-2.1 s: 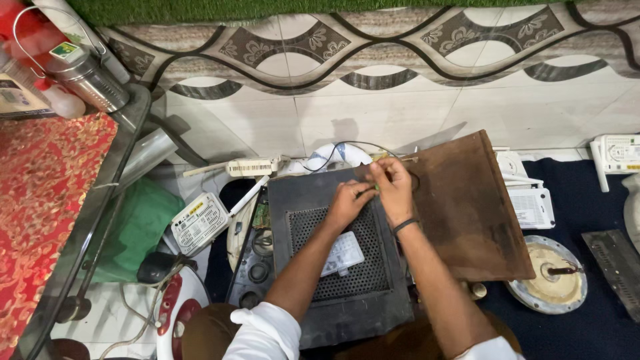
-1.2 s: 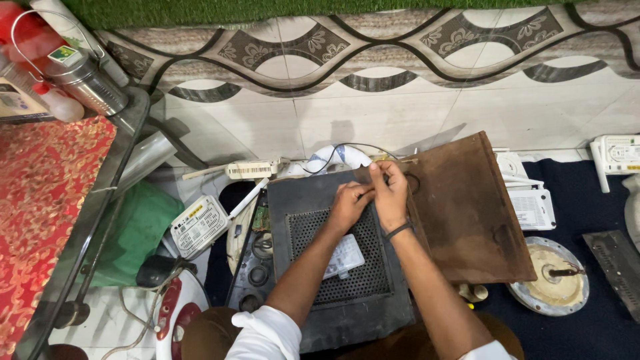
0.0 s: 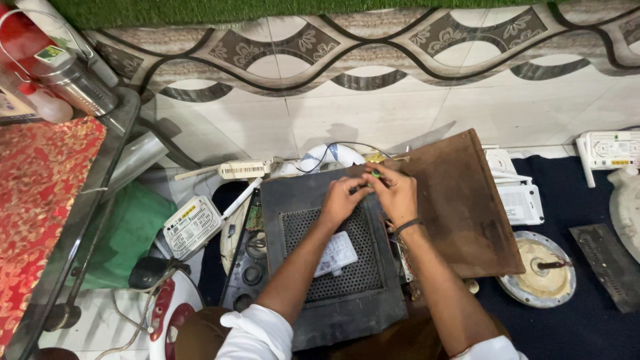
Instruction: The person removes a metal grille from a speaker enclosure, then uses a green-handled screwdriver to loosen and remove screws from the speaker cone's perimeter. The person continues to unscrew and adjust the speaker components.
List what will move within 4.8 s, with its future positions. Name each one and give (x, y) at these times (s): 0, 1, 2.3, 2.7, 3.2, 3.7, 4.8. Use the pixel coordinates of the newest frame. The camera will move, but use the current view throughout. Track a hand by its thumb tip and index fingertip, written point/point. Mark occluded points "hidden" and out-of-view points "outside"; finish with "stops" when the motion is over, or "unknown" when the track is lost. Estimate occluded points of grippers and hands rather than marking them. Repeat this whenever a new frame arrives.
right hand: (368, 176)/(368, 163) (366, 177)/(380, 173) (369, 179)/(374, 166) (373, 185)/(365, 165) (367, 185)/(373, 170) stops

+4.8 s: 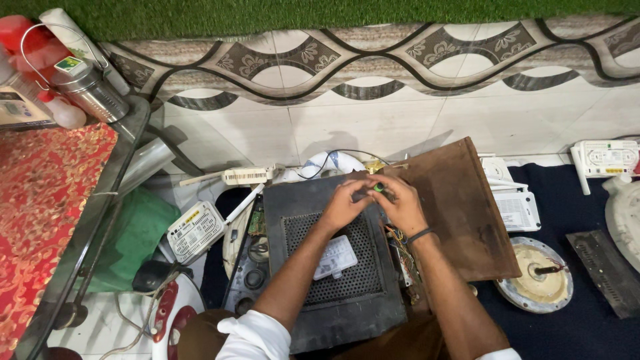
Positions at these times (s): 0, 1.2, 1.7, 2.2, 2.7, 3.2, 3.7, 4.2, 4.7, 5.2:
green-handled screwdriver: (378, 188) (379, 189) (393, 194) (390, 193) (378, 204) (375, 205) (378, 211) (357, 226) (338, 253) (335, 264)
small clear plastic box: (335, 257) (335, 257) (335, 257) (335, 257) (335, 257) (335, 257) (335, 257) (332, 250) (312, 252) (312, 255)
left hand: (373, 199)/(373, 182) (375, 208)/(365, 178) (344, 233)/(338, 210) (361, 215)/(357, 193) (357, 199)/(350, 197) (364, 200)/(362, 195) (357, 215)/(349, 205) (330, 281)/(337, 230) (312, 241)/(311, 228) (307, 231)/(306, 226)
right hand: (370, 194)/(370, 174) (369, 192)/(371, 177) (384, 195)/(386, 180) (384, 195)/(388, 177) (370, 207)/(374, 202) (367, 204)/(374, 202) (367, 210)/(371, 205) (346, 226)/(348, 219) (320, 252)/(322, 243) (320, 266)/(322, 254)

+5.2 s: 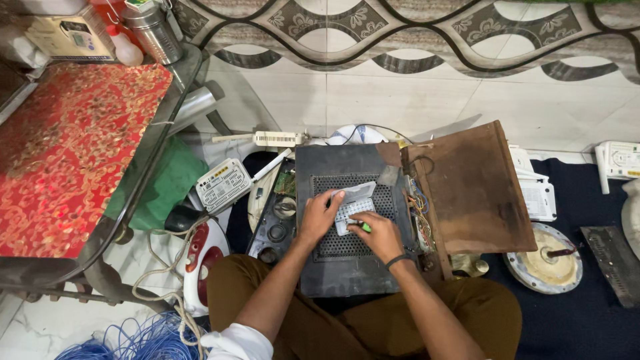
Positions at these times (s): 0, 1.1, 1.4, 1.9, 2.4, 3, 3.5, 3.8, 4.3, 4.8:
green-handled screwdriver: (365, 227) (377, 231) (374, 232) (373, 231) (372, 233) (370, 234) (391, 215) (400, 188) (402, 191) (376, 198)
small clear plastic box: (354, 208) (353, 216) (352, 216) (350, 215) (351, 215) (350, 216) (348, 212) (346, 208) (327, 205) (283, 208)
left hand: (343, 193)/(340, 190) (351, 236)/(357, 213) (349, 235)/(354, 213) (349, 235)/(354, 212) (349, 234)/(352, 210) (350, 235)/(351, 209) (347, 229)/(344, 205) (346, 225)/(342, 202) (332, 222)/(320, 201) (295, 216)/(275, 205)
right hand: (351, 228)/(353, 217) (357, 236)/(366, 204) (355, 235)/(364, 205) (355, 234)/(364, 206) (355, 233)/(363, 206) (356, 233)/(365, 203) (376, 217)/(381, 200) (395, 185)/(400, 168) (395, 186)/(399, 173) (372, 192)/(372, 180)

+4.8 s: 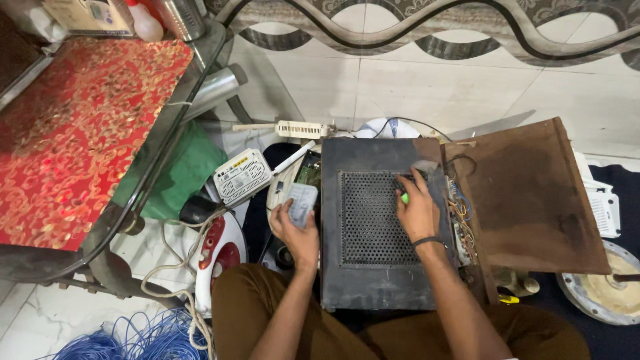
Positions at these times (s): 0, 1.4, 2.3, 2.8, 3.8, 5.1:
green-handled screwdriver: (404, 198) (388, 212) (450, 205) (447, 213) (429, 214) (416, 207)
small clear plastic box: (300, 205) (301, 219) (301, 219) hidden hidden hidden
square perforated metal grille: (383, 218) (390, 217) (386, 210) (331, 165) (282, 197) (281, 199)
left hand: (312, 215)/(291, 201) (363, 211)/(339, 190) (346, 190)/(341, 177) (283, 185)/(281, 171) (262, 225)/(261, 235) (400, 236)/(401, 223)
right hand: (400, 192)/(400, 178) (374, 208)/(384, 196) (425, 198)/(432, 192) (428, 206)/(423, 196) (410, 209)/(410, 201) (412, 204)/(410, 197)

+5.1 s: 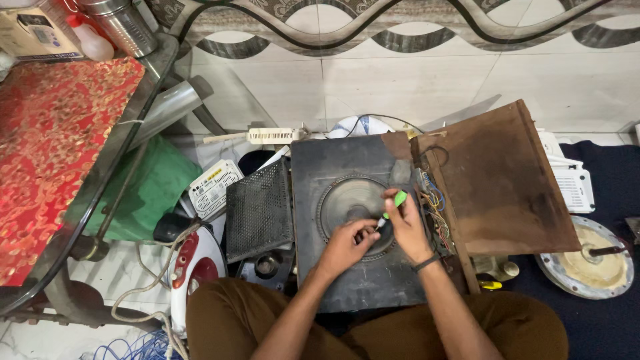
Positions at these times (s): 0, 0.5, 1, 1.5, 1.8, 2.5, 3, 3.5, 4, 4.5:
green-handled screwdriver: (393, 206) (395, 210) (395, 213) (395, 214) (393, 216) (359, 220) (344, 218) (338, 216) stops
left hand: (378, 237)/(378, 224) (343, 221)/(348, 212) (320, 216)/(324, 204) (322, 219)/(325, 207) (322, 219)/(326, 208) (323, 221)/(330, 211) (329, 229)/(335, 221) (331, 232)/(333, 225) stops
right hand: (389, 203)/(386, 196) (388, 215)/(388, 211) (386, 217)/(388, 212) (386, 218)/(388, 212) (383, 220)/(385, 214) (348, 228)/(353, 219) (336, 229)/(342, 219) (330, 227)/(340, 218) (332, 225)/(344, 217) (331, 225)/(346, 220)

